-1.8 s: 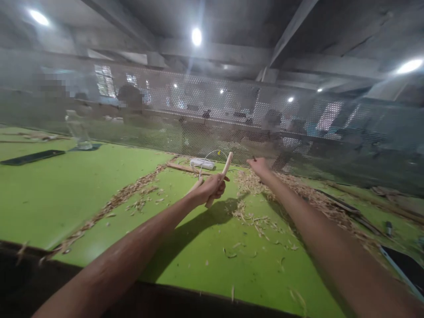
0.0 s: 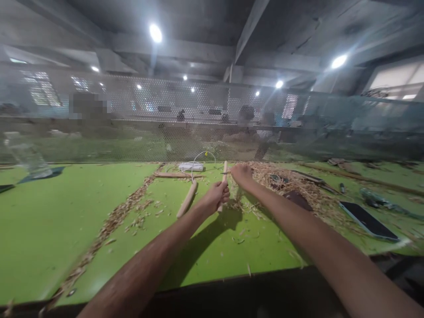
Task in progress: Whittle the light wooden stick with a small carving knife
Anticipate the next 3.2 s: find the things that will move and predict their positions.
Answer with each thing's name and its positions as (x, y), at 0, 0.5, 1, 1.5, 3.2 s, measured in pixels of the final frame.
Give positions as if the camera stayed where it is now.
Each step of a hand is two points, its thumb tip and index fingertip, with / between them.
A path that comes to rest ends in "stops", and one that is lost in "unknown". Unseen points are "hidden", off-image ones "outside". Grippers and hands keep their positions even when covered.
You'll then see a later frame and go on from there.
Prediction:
small carving knife: (243, 171) (250, 172) (232, 182) (235, 183) (247, 175)

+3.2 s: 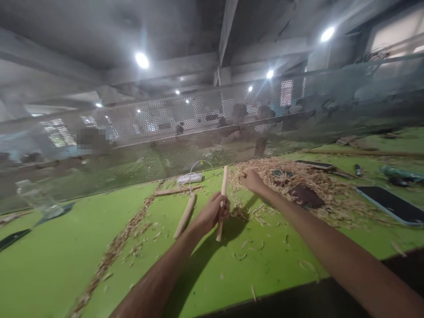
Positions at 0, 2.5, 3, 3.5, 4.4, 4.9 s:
long light wooden stick: (223, 202) (229, 213) (226, 211) (222, 205) (222, 211) (240, 221)
small carving knife: (244, 177) (239, 181) (251, 180) (262, 180) (236, 181) (259, 177)
left hand: (228, 198)/(225, 203) (239, 209)/(232, 207) (237, 211)/(231, 208) (235, 209)/(229, 206) (232, 204)/(227, 211) (248, 211)/(239, 219)

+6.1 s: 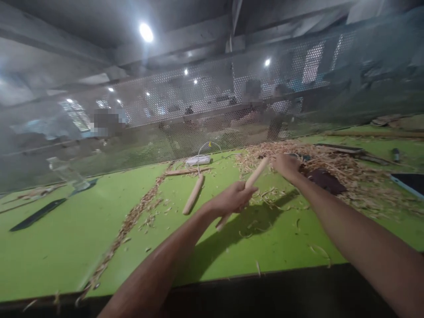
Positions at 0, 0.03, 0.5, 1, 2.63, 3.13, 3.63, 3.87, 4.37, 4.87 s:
long light wooden stick: hidden hidden (230, 188) (231, 179) hidden (247, 196) (234, 181) (232, 178) (232, 182) (249, 188)
small carving knife: (276, 163) (275, 161) (259, 160) (259, 155) (245, 166) (252, 163) (258, 161) (239, 170) (239, 171) (275, 163)
right hand: (276, 162)/(278, 164) (275, 161)/(277, 162) (248, 151)/(254, 164) (247, 153)/(253, 164) (253, 163)/(251, 165) unknown

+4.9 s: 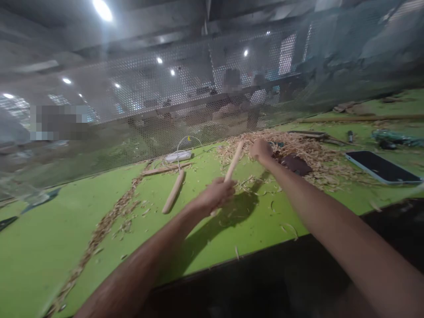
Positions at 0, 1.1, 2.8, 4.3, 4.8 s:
long light wooden stick: (227, 178) (213, 174) (219, 173) (210, 173) (206, 172)
small carving knife: (253, 152) (222, 161) (248, 150) (216, 166) (213, 162)
left hand: (238, 184)/(228, 192) (224, 173)/(217, 180) (231, 179)/(219, 187) (222, 175)/(212, 178) (218, 176)/(207, 177)
right hand: (252, 146)/(256, 148) (225, 159)/(227, 162) (250, 150)/(251, 153) (221, 159)/(221, 162) (218, 155)/(218, 159)

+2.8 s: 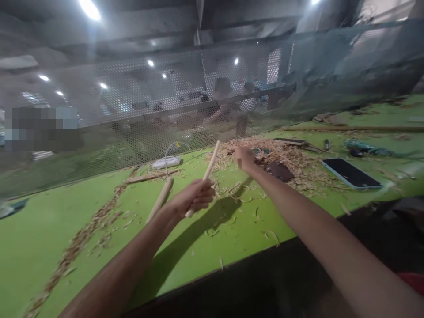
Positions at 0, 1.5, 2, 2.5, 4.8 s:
long light wooden stick: (205, 179) (197, 180) (193, 179) (204, 188) (208, 182)
small carving knife: (236, 155) (204, 171) (201, 167) (219, 147) (231, 148)
left hand: (217, 185)/(205, 193) (209, 181)/(198, 185) (205, 182)/(194, 183) (212, 188)/(202, 192) (216, 189)/(206, 193)
right hand: (238, 155)/(239, 158) (209, 165)/(209, 167) (206, 161)/(207, 164) (221, 146)/(222, 148) (225, 152)/(231, 153)

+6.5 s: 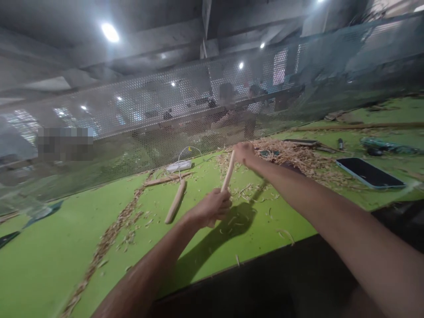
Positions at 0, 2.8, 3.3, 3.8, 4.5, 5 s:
long light wooden stick: (223, 189) (213, 184) (217, 184) (215, 183) stops
small carving knife: (237, 153) hidden (239, 155) (230, 157) (220, 175) (219, 173)
left hand: (231, 193)/(222, 197) (223, 186)/(216, 189) (230, 188)/(223, 195) unknown

